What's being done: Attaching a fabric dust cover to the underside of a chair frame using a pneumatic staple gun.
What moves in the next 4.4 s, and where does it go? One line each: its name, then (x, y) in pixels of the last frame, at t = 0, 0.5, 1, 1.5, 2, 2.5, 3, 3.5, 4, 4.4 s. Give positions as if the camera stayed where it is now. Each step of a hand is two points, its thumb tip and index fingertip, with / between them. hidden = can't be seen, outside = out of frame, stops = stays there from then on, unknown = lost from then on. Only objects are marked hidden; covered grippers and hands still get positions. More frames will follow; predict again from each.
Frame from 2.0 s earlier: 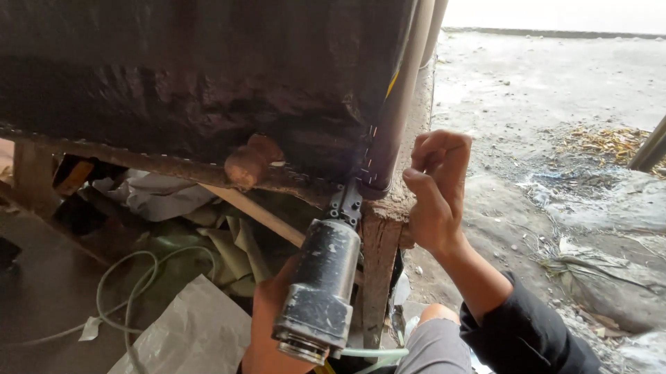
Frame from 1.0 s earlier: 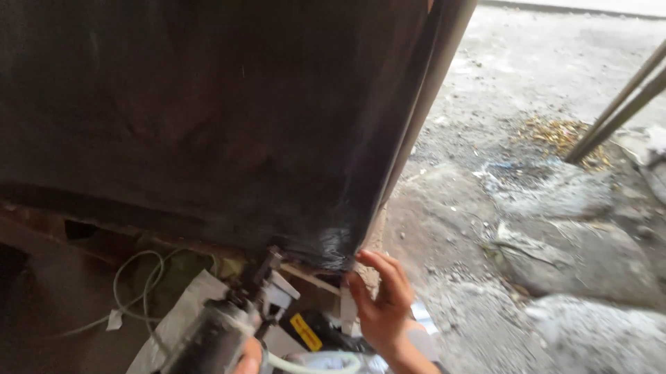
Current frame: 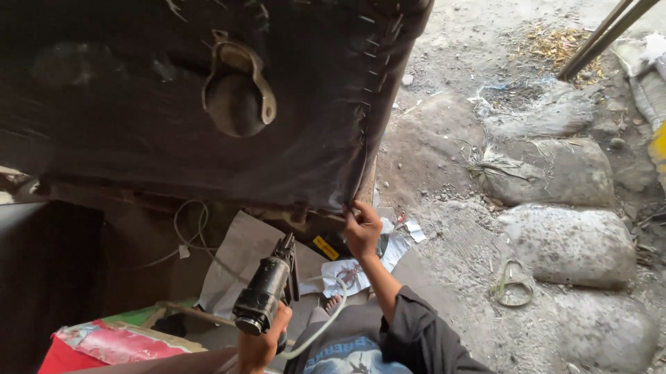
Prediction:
black pneumatic staple gun: (268, 286) (255, 295) (256, 299) (255, 294) (261, 292) (258, 295) (262, 299) stops
left hand: (286, 309)/(283, 322) (271, 318)/(268, 327) (272, 323)/(269, 329) (271, 318)/(265, 329) (274, 316)/(265, 319) (272, 318)/(261, 317) (276, 322)/(271, 317) (280, 325)/(274, 338) (276, 326)/(269, 313) (275, 326)/(269, 318)
right hand: (349, 210)/(348, 203) (347, 206)/(350, 198) (349, 202)/(352, 196) (343, 194)/(354, 190) (353, 193)/(360, 187) (351, 182)/(355, 179) (354, 176)/(359, 173) (350, 189)/(349, 184) (346, 209)/(350, 201) (339, 213)/(347, 206)

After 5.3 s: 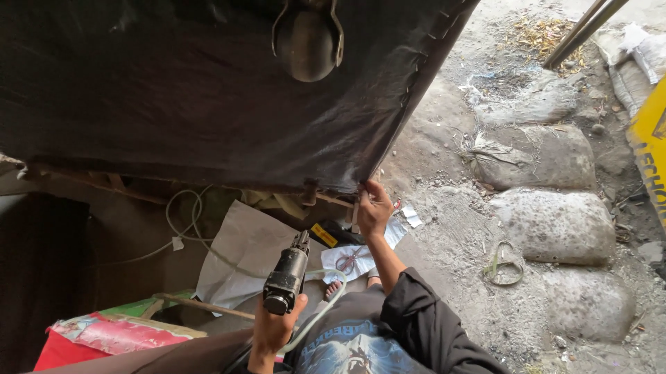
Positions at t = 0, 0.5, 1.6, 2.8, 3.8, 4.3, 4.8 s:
black pneumatic staple gun: (289, 273) (292, 273) (354, 224) (360, 226) (367, 218) (375, 218) (378, 215)
left hand: (303, 295)/(296, 291) (308, 292)/(303, 305) (378, 236)/(376, 247) (385, 234)/(385, 240) (395, 230)/(395, 236) (406, 231)/(400, 210) (410, 235)/(405, 212)
right hand: (362, 186)/(361, 179) (359, 183)/(362, 182) (368, 183)/(377, 182) (371, 179)/(391, 182) (374, 175)/(392, 177) (381, 164)/(402, 167) (379, 154)/(408, 160)

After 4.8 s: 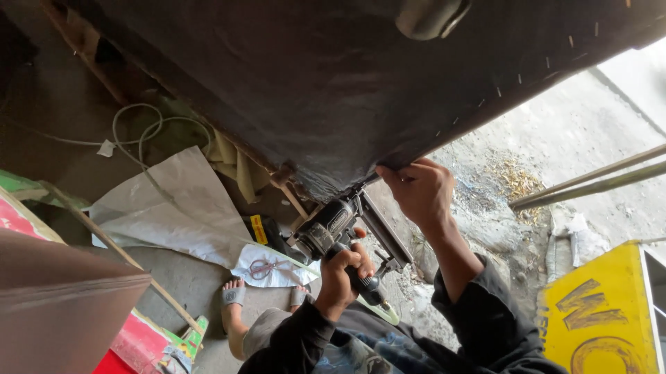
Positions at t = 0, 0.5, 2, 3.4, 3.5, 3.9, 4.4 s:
black pneumatic staple gun: (339, 224) (348, 222) (369, 218) (361, 204) (360, 202) (345, 204) (352, 198)
left hand: (358, 260)/(365, 236) (369, 257)/(374, 232) (397, 253)/(402, 236) (348, 201)/(355, 172) (356, 209)/(351, 171) (326, 209)/(343, 180) (326, 202)/(348, 176)
right hand: (379, 167)/(399, 190) (387, 164)/(407, 184) (527, 110)/(526, 122) (394, 166)/(401, 174) (394, 166)/(400, 174) (392, 169)/(398, 172) (389, 170)/(394, 172)

